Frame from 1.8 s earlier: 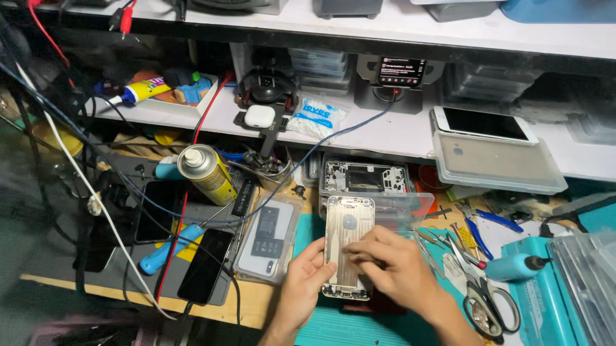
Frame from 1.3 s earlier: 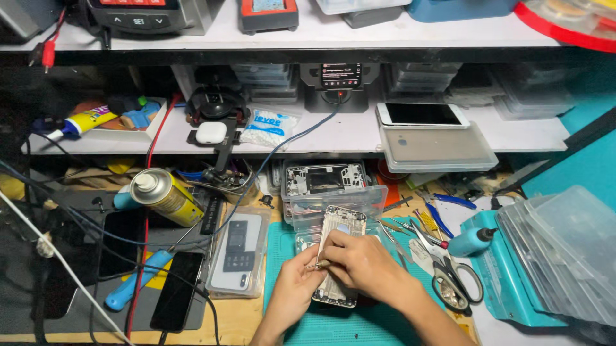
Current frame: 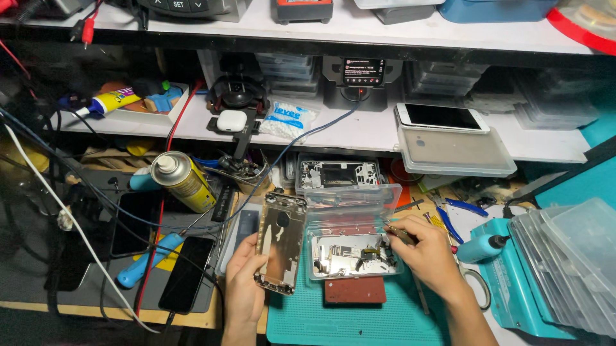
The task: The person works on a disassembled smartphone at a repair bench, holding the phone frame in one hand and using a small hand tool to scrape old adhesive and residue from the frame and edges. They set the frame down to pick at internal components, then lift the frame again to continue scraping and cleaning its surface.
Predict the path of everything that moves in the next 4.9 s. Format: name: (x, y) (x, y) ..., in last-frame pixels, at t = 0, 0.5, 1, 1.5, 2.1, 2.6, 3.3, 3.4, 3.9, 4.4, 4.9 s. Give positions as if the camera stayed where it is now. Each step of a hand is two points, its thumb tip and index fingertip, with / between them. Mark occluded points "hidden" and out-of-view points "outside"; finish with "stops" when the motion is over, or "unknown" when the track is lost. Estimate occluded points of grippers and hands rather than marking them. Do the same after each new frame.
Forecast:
gold metal smartphone frame: (281, 243) (268, 238) (292, 241) (286, 241) (277, 243) (279, 241) (274, 238) (276, 238) (279, 239) (275, 238) (298, 251)
small thin metal hand tool: (400, 235) (393, 244) (387, 256) (402, 241) (376, 243) (374, 236) (341, 235) (328, 243) (320, 239) stops
left hand: (263, 256)/(267, 233) (257, 258)/(256, 233) (281, 259)/(280, 237) (275, 257)/(274, 238) (266, 259)/(266, 240) (268, 257)/(268, 239) (265, 255)/(264, 236) (267, 254)/(267, 235) (269, 254)/(267, 236) (265, 254)/(265, 236) (287, 264)/(290, 248)
right hand: (392, 238)/(390, 227) (384, 250)/(384, 242) (379, 263)/(379, 255) (392, 244)/(392, 238) (370, 249)/(371, 236) (365, 240)/(371, 240) (338, 239)/(339, 235) (326, 244)/(323, 239) (317, 245)/(321, 237) (316, 246)/(314, 233) (314, 241)/(314, 233)

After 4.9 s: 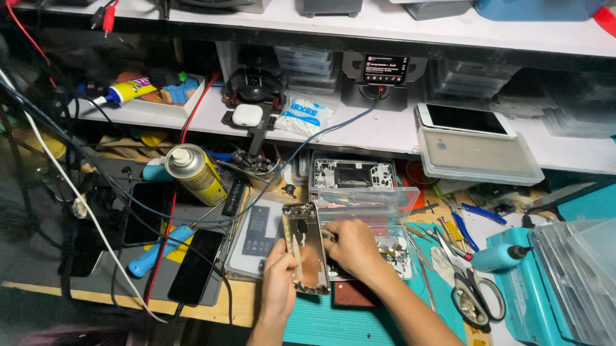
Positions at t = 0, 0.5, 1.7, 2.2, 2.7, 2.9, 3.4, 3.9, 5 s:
gold metal smartphone frame: (306, 248) (303, 248) (300, 247) (328, 251) (364, 253) stops
small thin metal hand tool: (328, 235) (326, 233) (334, 231) (407, 224) (387, 244) (389, 246) (398, 241) (394, 250) (387, 251)
left hand: (295, 260)/(298, 244) (297, 257)/(304, 231) (294, 259)/(298, 237) (316, 251)/(315, 226) (358, 254)/(357, 249) (361, 251)/(360, 248) (361, 251)/(359, 246) (361, 252)/(360, 246) (355, 248)/(356, 245)
right hand: (324, 239)/(324, 231) (322, 242)/(325, 235) (326, 236)/(330, 229) (387, 230)/(387, 226) (373, 246)/(373, 240) (375, 248)/(375, 242) (381, 245)/(377, 239) (372, 255)/(374, 234) (372, 257)/(375, 244)

